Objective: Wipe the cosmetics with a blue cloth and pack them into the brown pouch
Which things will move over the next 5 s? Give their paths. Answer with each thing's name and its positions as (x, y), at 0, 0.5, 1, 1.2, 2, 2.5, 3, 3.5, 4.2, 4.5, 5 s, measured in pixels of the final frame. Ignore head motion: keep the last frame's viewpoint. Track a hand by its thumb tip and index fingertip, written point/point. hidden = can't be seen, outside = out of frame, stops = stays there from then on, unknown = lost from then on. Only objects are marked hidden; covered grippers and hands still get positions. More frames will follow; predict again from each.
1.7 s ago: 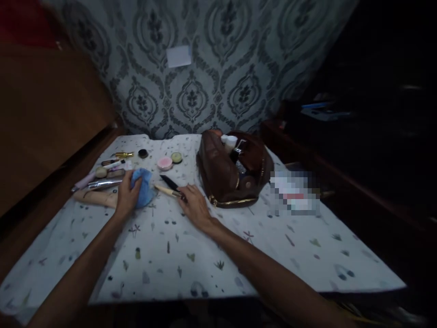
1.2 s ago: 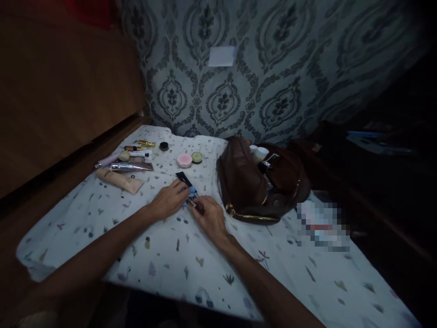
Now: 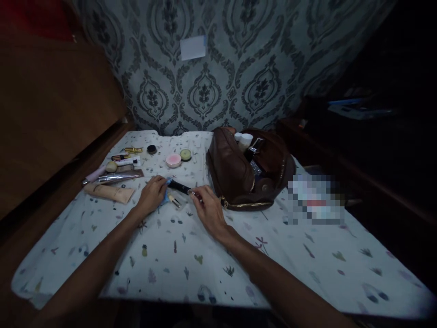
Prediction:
blue cloth: (165, 193) (185, 192) (161, 199) (159, 199) (162, 207) (164, 213) (166, 216) (164, 210) (160, 213) (157, 213) (170, 203)
black tube with silver cap: (181, 188) (182, 187) (183, 186) (183, 186) (185, 193) (188, 192) (191, 191) (196, 206) (188, 201) (192, 213) (194, 207)
left hand: (167, 184)/(171, 184) (182, 195)/(191, 189) (161, 180)/(161, 187) (159, 178)/(161, 184) (172, 186)/(171, 193) (167, 182)/(162, 198) (171, 182)/(169, 199) (170, 181)/(174, 176) (174, 189)/(175, 192) (172, 190)/(174, 194) (168, 187)/(175, 183)
right hand: (193, 195)/(190, 194) (188, 196)/(187, 198) (193, 188)/(196, 189) (194, 186)/(196, 188) (185, 198)/(188, 197) (186, 192)/(186, 188) (185, 194)/(186, 188) (184, 193)/(185, 200) (174, 211)/(184, 204) (176, 205)/(179, 211) (182, 196)/(183, 206)

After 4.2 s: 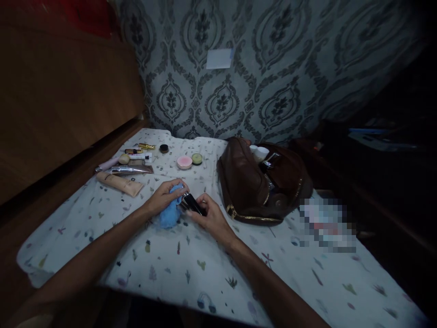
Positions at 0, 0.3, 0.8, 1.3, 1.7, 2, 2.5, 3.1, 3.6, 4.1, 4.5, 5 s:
blue cloth: (171, 210) (169, 210) (181, 203) (176, 215) (175, 211) (173, 211) (171, 208) (172, 205) (170, 208) (170, 206) (175, 194) (179, 205)
black tube with silver cap: (195, 204) (197, 217) (200, 211) (191, 213) (197, 216) (202, 217) (194, 209) (194, 212) (194, 213) (191, 210) (194, 201) (193, 203)
left hand: (188, 190)/(187, 193) (186, 190)/(186, 194) (182, 187)/(189, 184) (186, 190)/(190, 189) (185, 189)/(190, 188) (186, 193)/(189, 190) (181, 182)/(175, 194) (180, 187)/(178, 192) (181, 187)/(179, 191) (180, 187)/(177, 192) (173, 173)/(178, 172) (186, 185)/(192, 187)
right hand: (185, 211)/(194, 206) (190, 206)/(190, 212) (196, 198)/(194, 208) (186, 213)/(183, 212) (188, 207)/(191, 209) (196, 199)/(188, 209) (189, 206)/(189, 214) (192, 204)/(183, 213) (191, 204)/(186, 210) (188, 207)/(190, 210) (195, 199)/(189, 205) (192, 202)/(192, 210)

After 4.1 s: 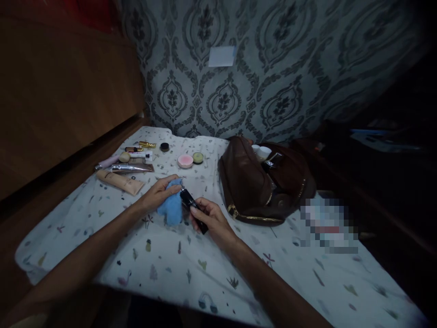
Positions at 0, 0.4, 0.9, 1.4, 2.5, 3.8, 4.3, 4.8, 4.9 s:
blue cloth: (171, 205) (177, 192) (181, 204) (191, 206) (187, 193) (186, 202) (191, 199) (195, 197) (196, 196)
black tube with silver cap: (193, 209) (196, 200) (195, 202) (201, 197) (192, 206) (197, 210) (207, 202) (212, 209) (200, 215)
left hand: (182, 185)/(179, 190) (175, 171)/(179, 171) (188, 184)/(193, 186) (194, 196)/(200, 191) (199, 192)/(199, 187) (197, 204)/(196, 197) unknown
right hand: (190, 206)/(192, 209) (198, 198)/(191, 204) (194, 201)/(194, 209) (196, 200)/(199, 202) (197, 202)/(196, 206) (225, 191)/(217, 185) (228, 191)/(224, 190) (228, 198)/(222, 198) (226, 200)/(221, 202)

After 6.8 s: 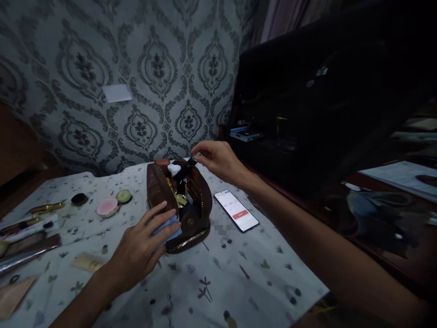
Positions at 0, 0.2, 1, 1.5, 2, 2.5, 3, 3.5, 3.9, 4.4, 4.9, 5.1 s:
blue cloth: (167, 229) (168, 229) (168, 229) (168, 227) (167, 230) (167, 229) (167, 229) (167, 229) (168, 229) (125, 260) (103, 261) (107, 257)
black tube with silver cap: (184, 171) (186, 178) (183, 179) (183, 183) (182, 186) (182, 187) (181, 189) (181, 189) hidden hidden hidden hidden
small beige tube with silver cap: (89, 263) (89, 263) (89, 263) (89, 263) (89, 263) (89, 263) (89, 263) (89, 263) (89, 263) (89, 263) (109, 261) (117, 260)
left hand: (161, 236)/(180, 225) (160, 236)/(179, 225) (161, 236)/(180, 225) (162, 237)/(180, 225) (162, 236)/(180, 225) (162, 237)/(180, 224) (159, 237)/(179, 225) (159, 238)/(179, 225) (157, 238)/(179, 226) (115, 267)/(130, 249) (95, 261)/(104, 260) (100, 259)/(101, 263)
right hand: (196, 156)/(192, 157) (195, 162)/(189, 161) (186, 166)/(182, 170) (184, 171)/(182, 173) (183, 175)/(180, 177) (180, 174)/(179, 174) (181, 173)/(181, 175) (184, 176)/(183, 178) (184, 176)/(180, 178) (137, 235)/(124, 234) (104, 279)/(108, 274) (109, 269)/(110, 269)

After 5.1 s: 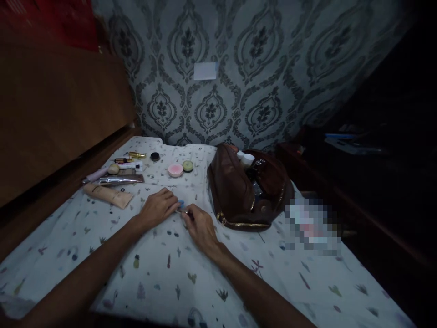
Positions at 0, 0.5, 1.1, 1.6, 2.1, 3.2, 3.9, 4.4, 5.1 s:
blue cloth: (181, 204) (162, 194) (182, 206) (171, 207) (162, 209) (180, 199) (245, 202) stops
small beige tube with silver cap: (183, 210) (174, 204) (190, 207) (186, 206) (182, 203) (210, 192) (257, 162) (249, 169) hidden
left hand: (179, 203)/(174, 206) (162, 184)/(156, 198) (180, 208)/(183, 202) (180, 215)/(172, 212) (172, 200)/(168, 206) (193, 185)/(189, 192) (229, 202)/(261, 201) (234, 202)/(266, 199) (231, 203)/(263, 201)
right hand: (184, 213)/(183, 213) (188, 207)/(188, 206) (190, 203)/(191, 211) (192, 201)/(193, 204) (195, 200)/(195, 195) (256, 193)/(244, 185) (269, 147)/(266, 145) (259, 154)/(257, 155) (262, 158)/(260, 161)

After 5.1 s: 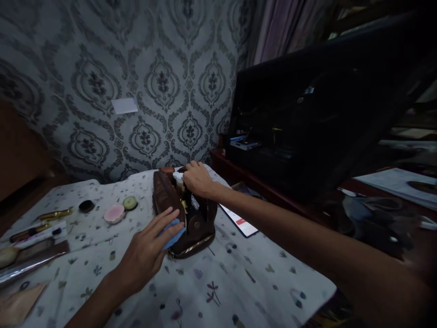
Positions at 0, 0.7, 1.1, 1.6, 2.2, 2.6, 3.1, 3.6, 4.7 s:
blue cloth: (173, 232) (171, 235) (172, 234) (172, 232) (168, 223) (170, 226) (59, 270) (15, 286) (88, 278)
shiny silver tube: (34, 261) (34, 261) (34, 261) (34, 261) (34, 261) (34, 261) (34, 261) (53, 251) (127, 250)
left hand: (160, 239)/(185, 224) (158, 244)/(182, 227) (158, 243)/(181, 227) (155, 236)/(180, 220) (157, 229)/(177, 219) (157, 237)/(177, 220) (52, 264)/(65, 252) (26, 270)/(23, 264) (92, 251)/(91, 253)
right hand: (185, 177)/(186, 179) (183, 188)/(183, 181) (187, 185)/(184, 184) (190, 240)/(194, 243) (203, 243)/(191, 247) (192, 237)/(188, 210) (136, 302)/(133, 299) outside (92, 300)/(103, 270)

